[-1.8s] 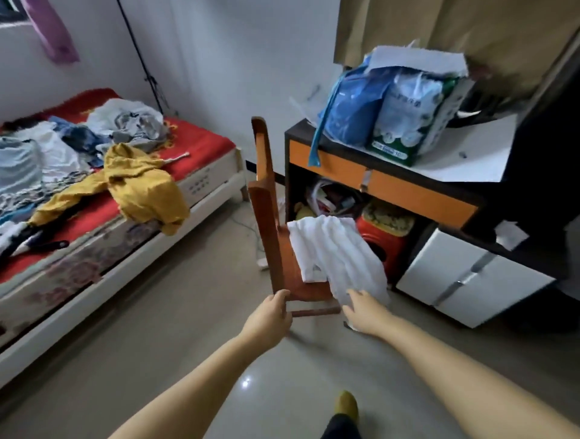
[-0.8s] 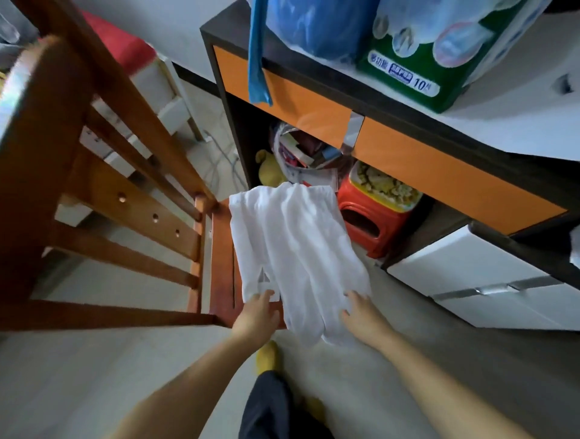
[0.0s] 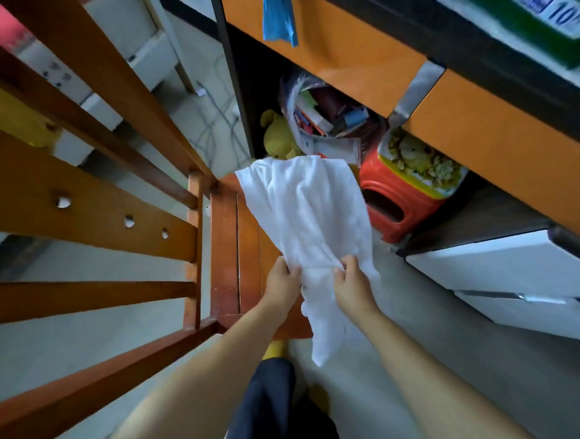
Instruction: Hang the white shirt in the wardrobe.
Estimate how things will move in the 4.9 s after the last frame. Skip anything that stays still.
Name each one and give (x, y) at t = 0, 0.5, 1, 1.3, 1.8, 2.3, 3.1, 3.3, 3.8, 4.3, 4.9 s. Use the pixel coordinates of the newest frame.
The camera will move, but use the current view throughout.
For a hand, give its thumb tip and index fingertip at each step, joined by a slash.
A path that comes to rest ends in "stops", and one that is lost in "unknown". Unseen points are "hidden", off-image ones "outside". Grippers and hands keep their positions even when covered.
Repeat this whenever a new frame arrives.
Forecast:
white shirt: (315, 235) outside hidden hidden hidden hidden hidden hidden hidden hidden hidden
left hand: (296, 265)/(300, 264) outside unknown
right hand: (339, 267)/(338, 270) (316, 395)/(309, 394) unknown

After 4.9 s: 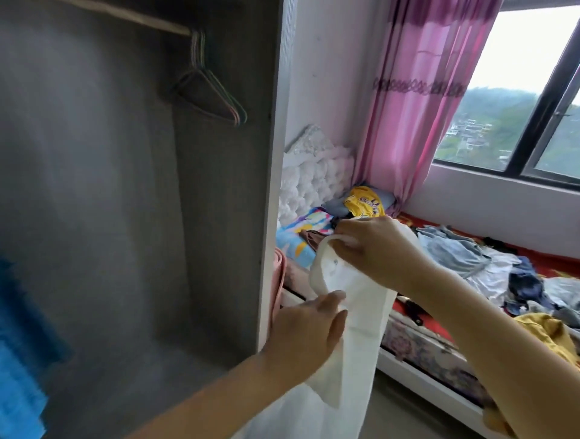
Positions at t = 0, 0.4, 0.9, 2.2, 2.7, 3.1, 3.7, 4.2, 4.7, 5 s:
white shirt: (349, 348) (336, 332) (305, 285) (148, 171) (150, 180) (136, 240) (165, 243) (224, 236) (241, 274) (251, 276)
pink hanger: (201, 93) (201, 93) (201, 93) (199, 94) (187, 97) (195, 193) (213, 225) (265, 211) (283, 219) (266, 217)
left hand: (356, 312)/(352, 289) (277, 278)/(271, 262) (280, 246)/(275, 245) (131, 104)/(142, 107) (132, 123)/(131, 127) (113, 176)/(103, 184) (208, 205)/(213, 206) (249, 198)/(248, 202) (263, 206)/(262, 213) (242, 208)/(239, 217)
right hand: (332, 234)/(335, 238) (340, 233)/(340, 237) (288, 195)/(291, 202) (215, 85)/(213, 77) (207, 101)/(207, 96) (202, 184)/(195, 190) (214, 211)/(203, 218) (258, 227)/(253, 227) (289, 265)/(286, 267) (329, 247)/(325, 246)

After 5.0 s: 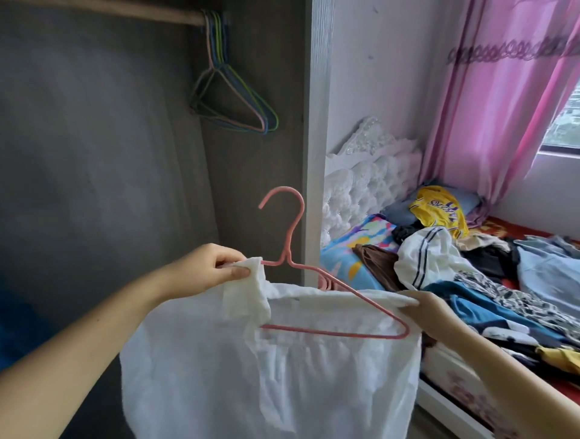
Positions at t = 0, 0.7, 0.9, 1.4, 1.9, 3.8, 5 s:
white shirt: (272, 367) (286, 358) (281, 361) (254, 325) (276, 309) outside hidden
pink hanger: (285, 294) (283, 282) (283, 285) (262, 264) (254, 217) outside hidden
left hand: (253, 270)/(252, 280) (249, 264)/(247, 277) (247, 266)/(234, 284) (226, 249)/(222, 257) (141, 234)/(130, 259) outside (391, 327)/(394, 316)
right hand: (397, 308)/(390, 305) (385, 253)/(381, 252) (360, 253)/(369, 267) (290, 372)/(267, 330) (339, 195)/(354, 209) outside (470, 370)/(470, 358)

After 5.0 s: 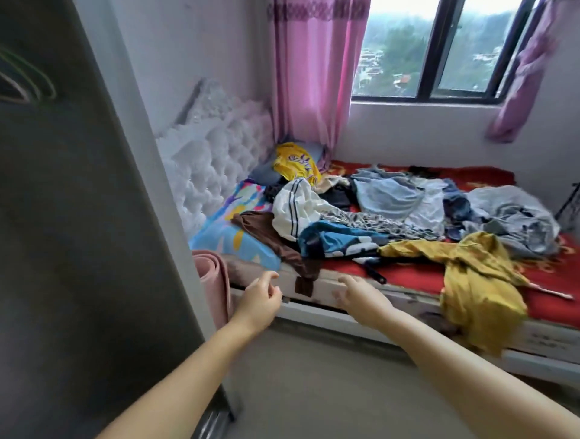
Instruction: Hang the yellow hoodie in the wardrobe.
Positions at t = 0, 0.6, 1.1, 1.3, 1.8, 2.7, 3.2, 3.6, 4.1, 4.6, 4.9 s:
yellow hoodie: (480, 285) (480, 285) (480, 285) (480, 285) (480, 285) (470, 257) (440, 210) (399, 198) (340, 211) (322, 284) (311, 357)
left hand: (276, 286)/(277, 274) (345, 252)/(343, 242) (421, 235)/(421, 228) (449, 233)/(448, 227) (473, 247)/(469, 245) (456, 232)/(460, 233) (428, 186)/(434, 184) (385, 162)/(387, 159) (320, 218)/(302, 223) (292, 303)/(298, 302) (277, 351)/(279, 366)
right hand: (341, 291)/(339, 281) (400, 268)/(410, 255) (460, 257)/(471, 253) (493, 256)/(504, 253) (511, 268)/(517, 269) (493, 256)/(493, 259) (450, 218)/(452, 227) (399, 201)/(395, 198) (334, 171)/(329, 178) (313, 206)/(307, 219) (292, 255)/(272, 257)

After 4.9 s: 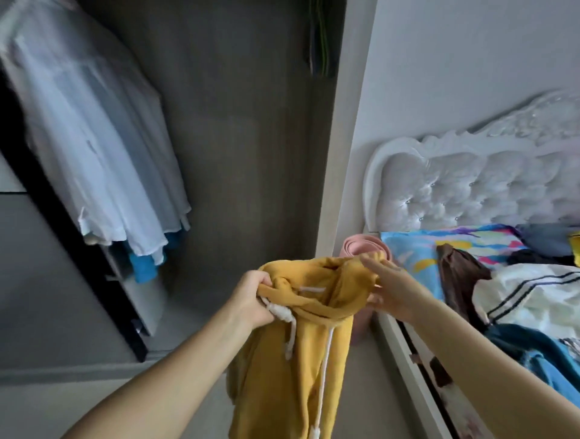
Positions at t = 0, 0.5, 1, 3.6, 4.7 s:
yellow hoodie: (299, 335) (207, 270) (231, 194) hidden (136, 130)
pale pink hanger: hidden (294, 38) (294, 38) hidden (126, 65)
left hand: (276, 290)/(261, 290) (193, 232)/(188, 238) (218, 141)/(208, 134) unknown
right hand: (354, 256)/(363, 258) (247, 207)/(246, 204) (272, 87)/(274, 93) unknown

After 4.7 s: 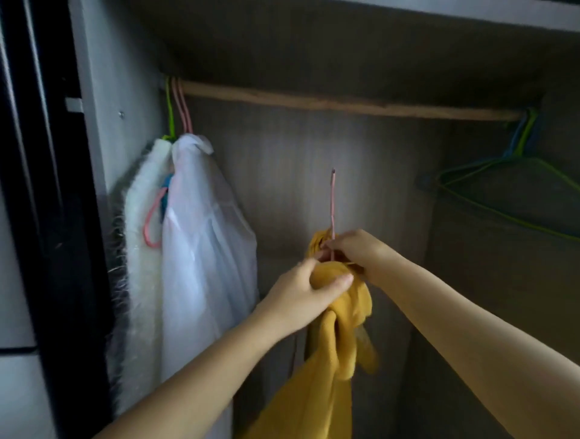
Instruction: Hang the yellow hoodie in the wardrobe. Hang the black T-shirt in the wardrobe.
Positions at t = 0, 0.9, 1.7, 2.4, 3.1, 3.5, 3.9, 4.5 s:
yellow hoodie: (326, 344) (217, 257) (305, 337) hidden hidden hidden hidden hidden
pale pink hanger: (333, 240) (203, 133) hidden hidden hidden hidden hidden hidden
left hand: (351, 274)/(340, 280) (202, 174)/(198, 124) (553, 295)/(575, 285) unknown
right hand: (326, 245)/(317, 255) (205, 151)/(195, 158) (569, 319)/(563, 281) unknown

